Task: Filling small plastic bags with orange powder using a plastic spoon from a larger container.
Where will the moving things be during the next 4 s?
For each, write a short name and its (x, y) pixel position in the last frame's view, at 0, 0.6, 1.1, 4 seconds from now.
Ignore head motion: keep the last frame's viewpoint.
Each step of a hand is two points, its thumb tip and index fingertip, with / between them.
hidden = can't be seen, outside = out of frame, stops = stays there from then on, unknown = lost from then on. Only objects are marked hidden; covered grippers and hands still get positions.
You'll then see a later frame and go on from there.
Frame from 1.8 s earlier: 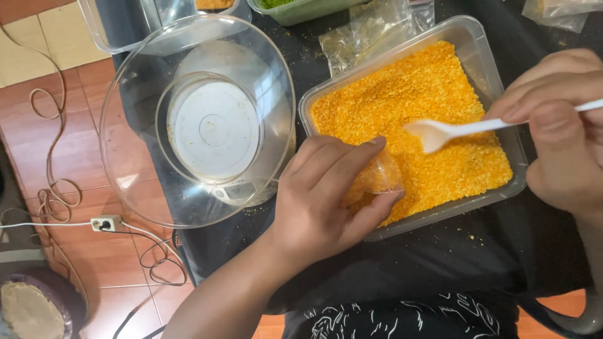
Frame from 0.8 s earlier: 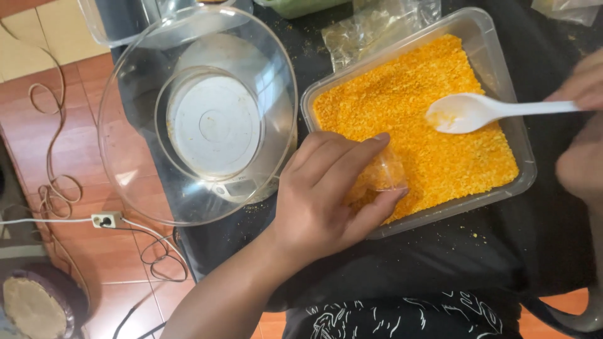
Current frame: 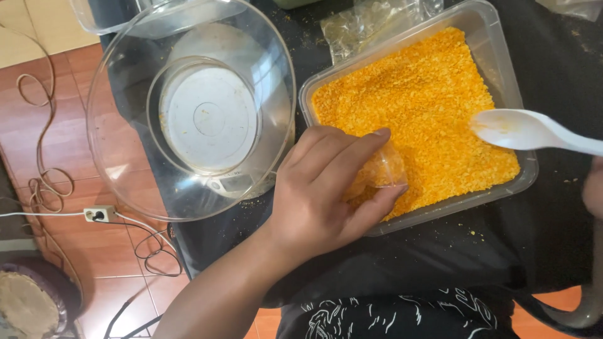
white plastic spoon: (546, 134) (500, 122) (507, 127) (500, 118)
small clear plastic bag: (380, 169) (381, 170) (382, 168) (383, 152)
left hand: (401, 181)/(382, 137) (402, 183)/(382, 139) (401, 182)/(381, 137) (376, 167)/(365, 170)
right hand: (590, 151)/(568, 138) (582, 90)/(543, 104) (576, 125)/(559, 122) (601, 97)/(561, 103)

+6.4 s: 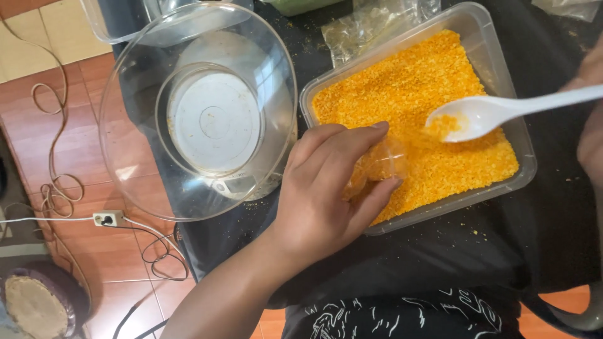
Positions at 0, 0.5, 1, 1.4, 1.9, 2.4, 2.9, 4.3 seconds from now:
white plastic spoon: hidden hidden (496, 111) (497, 107) (490, 103) (482, 94) (474, 116) hidden

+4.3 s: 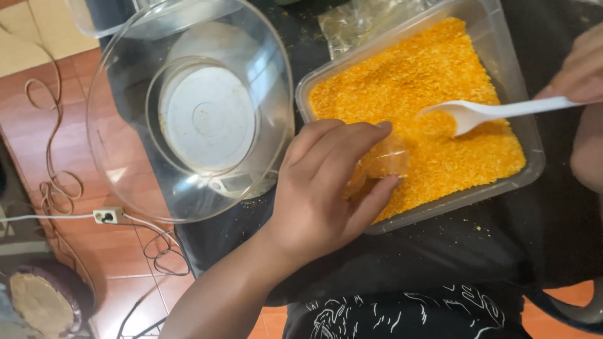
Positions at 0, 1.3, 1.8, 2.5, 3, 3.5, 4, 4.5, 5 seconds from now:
white plastic spoon: hidden (492, 114) (486, 113) (486, 117) (487, 109) (489, 109) (481, 122) (483, 113) (471, 134)

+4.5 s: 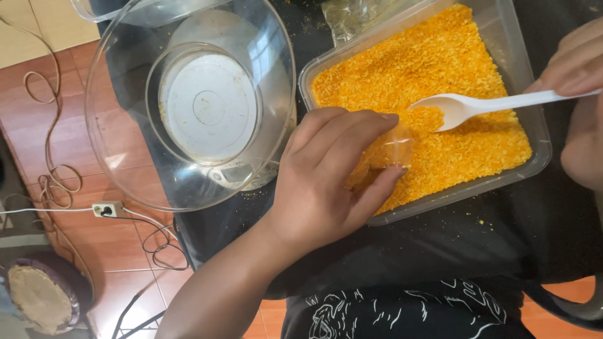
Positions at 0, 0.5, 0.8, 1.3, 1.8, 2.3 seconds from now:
white plastic spoon: (486, 105) (475, 125) stops
right hand: outside/(559, 95) (595, 122)/(539, 115) (587, 127)/(534, 114) (589, 119)/(535, 109) (585, 116)/(536, 110) (581, 107)/(534, 107)

